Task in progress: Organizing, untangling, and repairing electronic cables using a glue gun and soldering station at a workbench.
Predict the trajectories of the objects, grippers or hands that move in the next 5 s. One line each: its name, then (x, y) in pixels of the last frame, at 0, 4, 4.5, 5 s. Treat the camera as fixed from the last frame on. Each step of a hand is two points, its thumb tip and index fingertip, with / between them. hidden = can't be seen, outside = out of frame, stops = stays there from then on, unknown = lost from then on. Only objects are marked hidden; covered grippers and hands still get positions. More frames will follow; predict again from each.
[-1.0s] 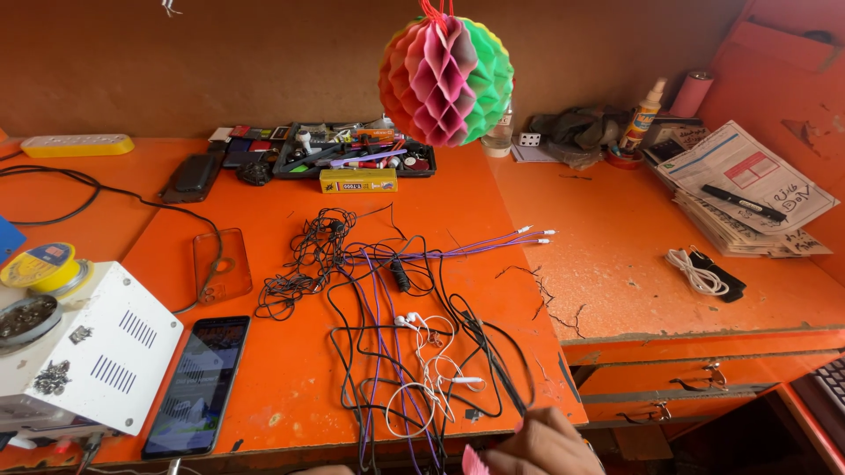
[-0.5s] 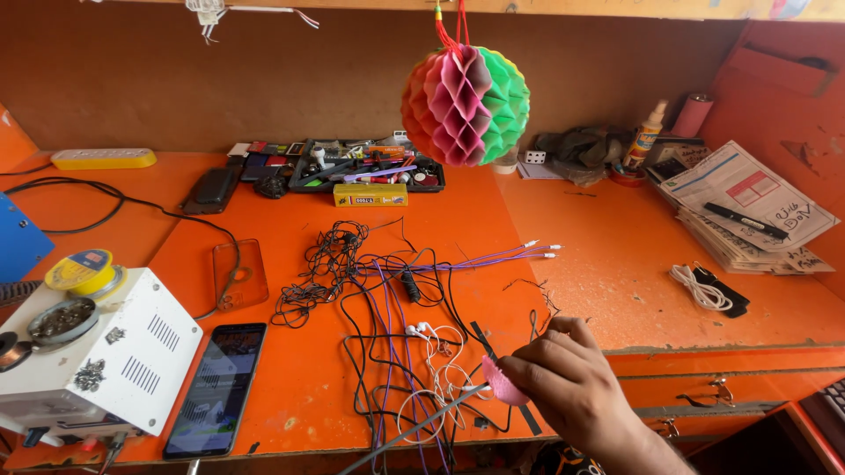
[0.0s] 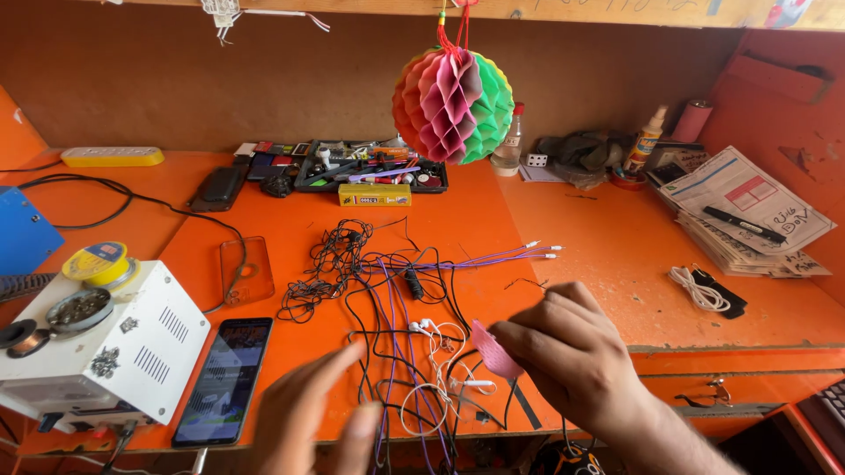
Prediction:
pink cloth: (492, 351) (568, 179) (615, 178) (579, 206)
black USB cable: (512, 393) (351, 226) (510, 233) (501, 253)
right hand: (496, 345)/(495, 330) (572, 186)/(569, 157) (631, 181)/(617, 154) (592, 208)/(582, 177)

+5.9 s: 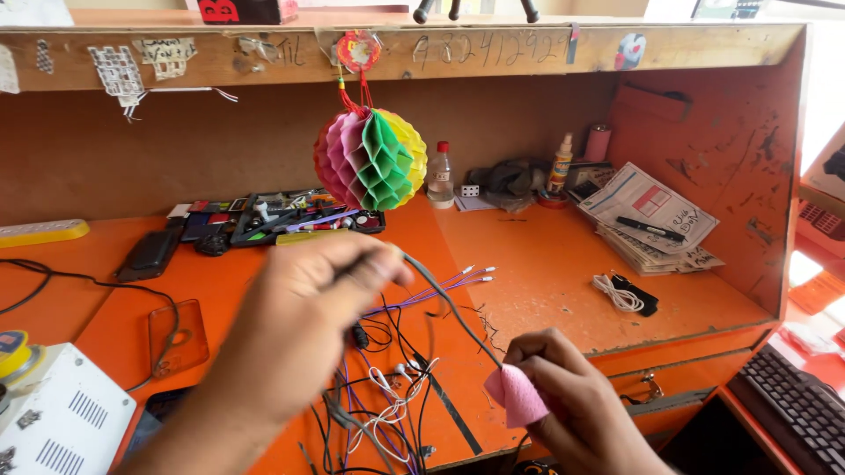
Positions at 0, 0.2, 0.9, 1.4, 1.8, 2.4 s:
pink cloth: (516, 395) (527, 415) (529, 415) (437, 447) (456, 398) (456, 401)
black USB cable: (436, 288) (387, 261) (194, 257) (326, 376) (320, 409) (284, 429)
left hand: (394, 263)/(411, 286) (322, 207)/(344, 237) (122, 273)/(151, 290) (396, 387)/(410, 389) unknown
right hand: (522, 405)/(513, 385) (523, 416)/(519, 403) (536, 419)/(512, 408) (446, 441)/(420, 448) (466, 402)/(439, 415) (471, 395)/(467, 379)

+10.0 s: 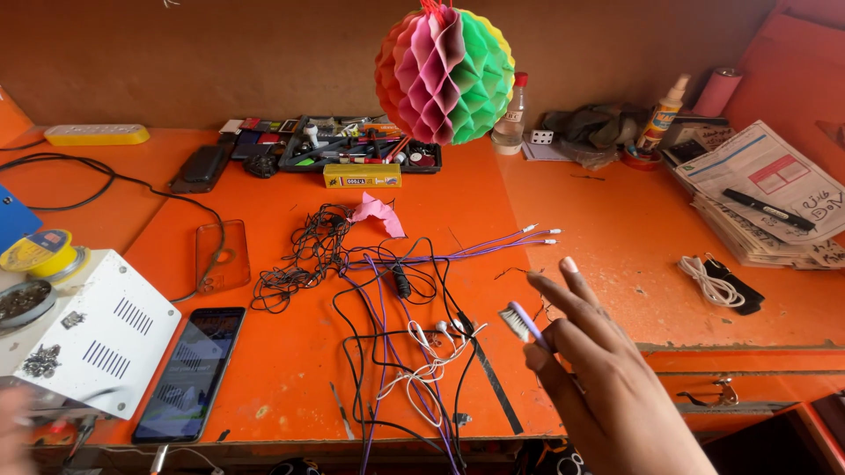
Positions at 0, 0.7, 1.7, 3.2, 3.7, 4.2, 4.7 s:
black USB cable: hidden (291, 327) (378, 336) (365, 339) stops
purple toothbrush: (531, 330) (557, 342) (550, 295) (496, 392) (517, 371) (499, 399) (504, 395)
left hand: (3, 385)/(14, 350) (343, 350)/(380, 352) (385, 298)/(342, 262) (454, 400)/(450, 390) (455, 398)/(449, 383) (448, 399)/(449, 374) (447, 400)/(446, 376)
right hand: (533, 354)/(553, 355) (559, 373)/(547, 360) (532, 302)/(517, 295) (508, 411)/(508, 400) (526, 390)/(522, 379) (515, 396)/(516, 391) (527, 406)/(522, 392)

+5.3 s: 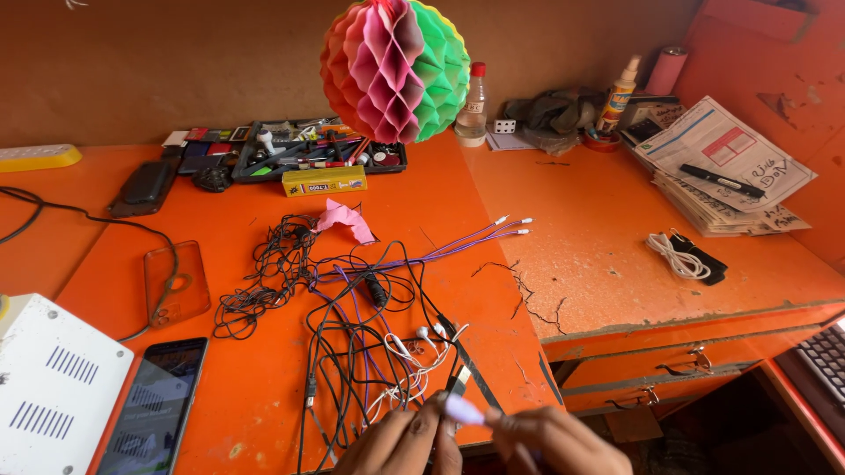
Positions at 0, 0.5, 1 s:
purple toothbrush: (490, 422) (492, 418) (498, 405)

